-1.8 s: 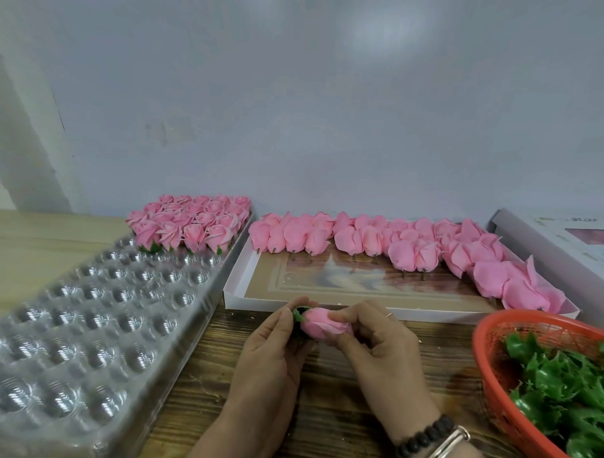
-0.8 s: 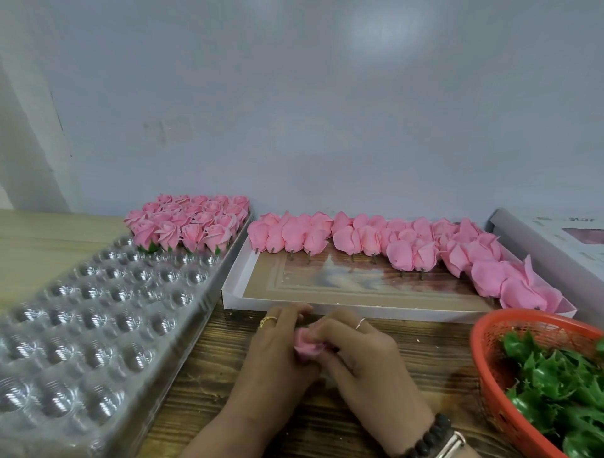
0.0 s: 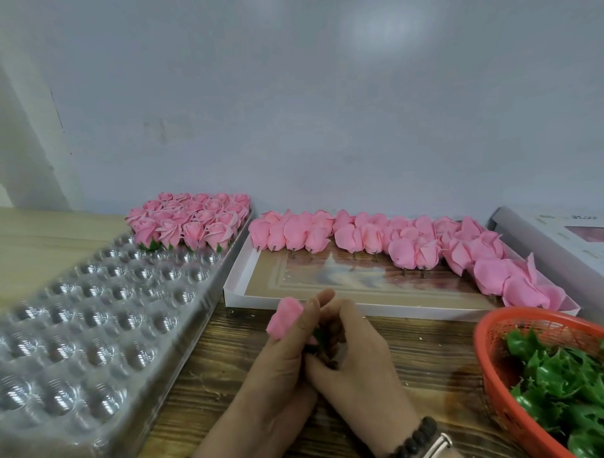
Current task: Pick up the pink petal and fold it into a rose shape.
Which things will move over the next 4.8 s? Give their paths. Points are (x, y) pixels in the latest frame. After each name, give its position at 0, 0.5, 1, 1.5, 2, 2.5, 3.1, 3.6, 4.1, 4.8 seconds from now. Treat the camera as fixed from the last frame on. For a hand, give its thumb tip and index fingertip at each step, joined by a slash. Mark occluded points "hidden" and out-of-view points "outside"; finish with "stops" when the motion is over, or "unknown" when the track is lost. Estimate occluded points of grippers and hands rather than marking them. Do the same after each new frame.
pink foam rose with green sepal: (287, 319) (284, 317) (286, 316) (281, 322) (300, 325) (321, 333) (312, 349) (322, 348) (333, 347) (320, 357)
left hand: (329, 300)/(341, 296) (309, 304)/(319, 324) (319, 305)/(343, 312) (301, 300)/(309, 331) (328, 330)/(315, 331) (342, 365)/(322, 285) (326, 359)/(329, 358) (350, 340)/(364, 325) (360, 355)/(373, 364) (351, 346)/(370, 351)
right hand: (294, 351)/(308, 329) (291, 353)/(298, 340) (291, 353)/(300, 344) (295, 363)/(309, 378) (304, 347)/(314, 295) (313, 333)/(310, 327) (296, 352)/(292, 350) (311, 317)/(284, 319) (291, 358)/(289, 331) (316, 319)/(287, 324)

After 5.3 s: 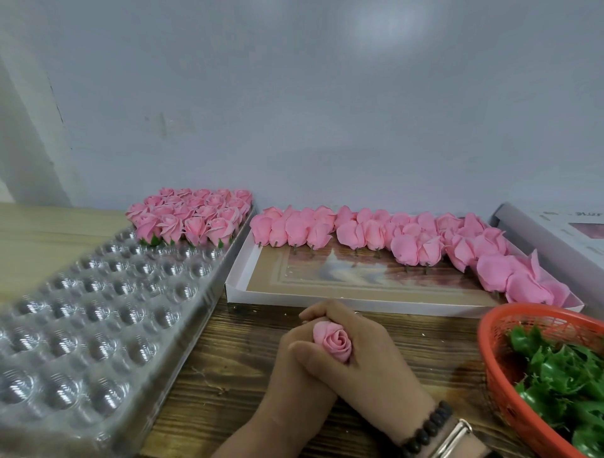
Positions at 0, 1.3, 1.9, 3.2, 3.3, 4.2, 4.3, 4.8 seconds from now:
pink foam rose with green sepal: (333, 340) (335, 344) hidden (343, 344) (338, 342) (291, 316) (293, 317) (316, 300)
left hand: (370, 353)/(376, 343) (361, 348)/(377, 353) (331, 349)/(337, 320) (351, 346)/(364, 350) (356, 348)/(372, 343) (332, 311)/(338, 294) (336, 312)/(342, 295) (348, 330)/(329, 295)
right hand: (292, 354)/(295, 321) (295, 378)/(293, 300) (302, 333)/(272, 329) (307, 334)/(281, 314) (303, 343)/(288, 301) (301, 348)/(303, 322) (302, 349)/(304, 322) (316, 334)/(324, 310)

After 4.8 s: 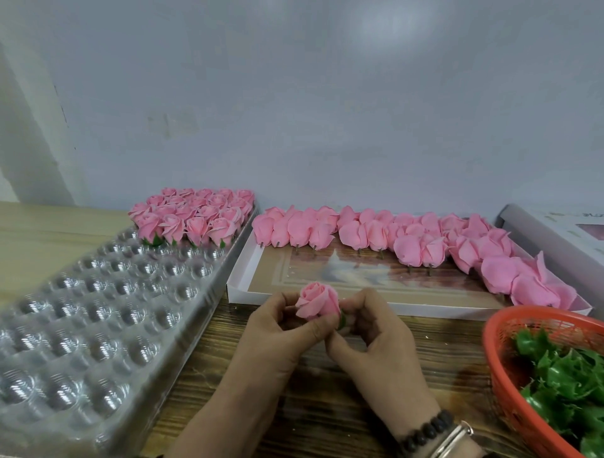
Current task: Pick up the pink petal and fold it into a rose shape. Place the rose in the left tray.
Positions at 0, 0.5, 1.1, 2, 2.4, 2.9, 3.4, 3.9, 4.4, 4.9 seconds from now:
pink foam rose with green sepal: (318, 302) (301, 307) (107, 191) hidden hidden (128, 217) stops
left hand: (351, 332)/(331, 296) (330, 326)/(320, 301) (127, 200)/(104, 172) unknown
right hand: (318, 336)/(326, 312) (311, 349)/(313, 308) (316, 341)/(313, 330) unknown

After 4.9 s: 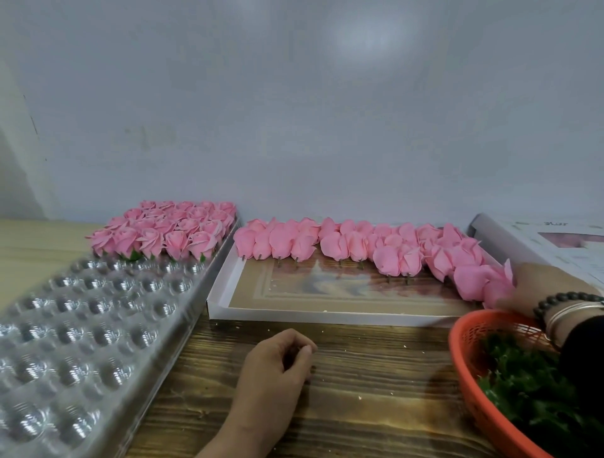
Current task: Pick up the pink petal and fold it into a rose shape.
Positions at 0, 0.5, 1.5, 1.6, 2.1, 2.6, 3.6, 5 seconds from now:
pink foam flower with loose petals: (500, 296) (496, 294) (324, 315) (325, 324) (330, 327) (313, 316) (301, 331) (283, 332)
left hand: (308, 345)/(318, 358) (309, 346)/(319, 357) (358, 374)/(355, 357) (360, 384)/(360, 370) (301, 321)/(280, 324) (273, 305)/(325, 306) (309, 327)/(323, 306) (280, 322)/(293, 299)
right hand: (485, 283)/(507, 285) (486, 271)/(499, 275) (330, 301)/(347, 297) (332, 315)/(344, 308) (338, 320)/(341, 308) (316, 346)/(315, 314) (308, 346)/(311, 323) (307, 349)/(296, 336)

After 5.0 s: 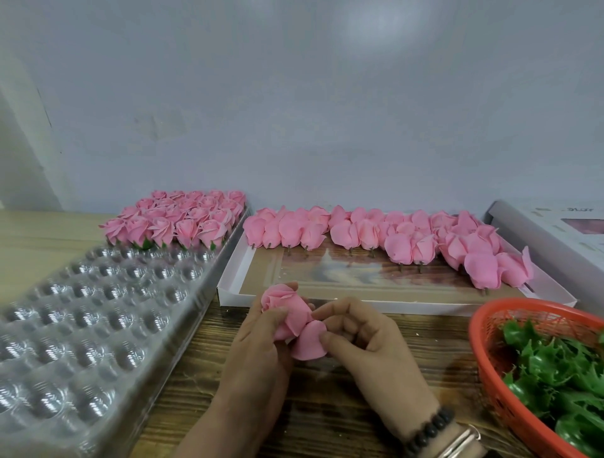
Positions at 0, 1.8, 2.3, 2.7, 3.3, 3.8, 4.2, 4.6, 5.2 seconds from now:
pink foam flower with loose petals: (293, 319) (292, 313) (299, 315) (303, 319) (307, 326) (330, 329) (294, 323) (281, 317) (276, 321)
left hand: (290, 308)/(303, 286) (283, 303)/(310, 294) (296, 312)/(313, 296) unknown
right hand: (317, 336)/(307, 322) (312, 331)/(325, 325) (343, 329)/(322, 331) (314, 328)/(302, 296) (304, 352)/(289, 291) (323, 337)/(329, 323) (335, 319)/(326, 300) (296, 350)/(303, 345) (297, 349)/(300, 369)

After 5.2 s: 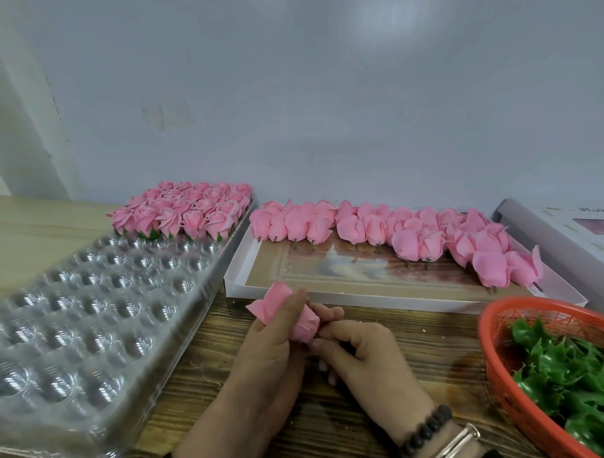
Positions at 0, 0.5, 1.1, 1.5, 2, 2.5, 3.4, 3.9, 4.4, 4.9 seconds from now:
pink foam flower with loose petals: (284, 313) (293, 316) (293, 310) (288, 312) (293, 309) (292, 310) (290, 300) (332, 333) (347, 316) (341, 318)
left hand: (309, 293)/(330, 319) (311, 296)/(335, 300) (319, 297)/(336, 289) (322, 308)/(320, 282) (329, 306)/(346, 306) (326, 304)/(338, 303) (309, 307)/(296, 262) (348, 349)/(314, 259) (345, 332)/(338, 303) (325, 310)/(329, 309)
right hand: (304, 341)/(307, 361) (297, 346)/(312, 317) (296, 341)/(317, 319) (296, 343)/(297, 314) (292, 344)/(301, 332) (296, 345)/(299, 324) (303, 341)/(307, 346) (313, 341)/(307, 317) (342, 311)/(342, 310) (322, 354)/(318, 285)

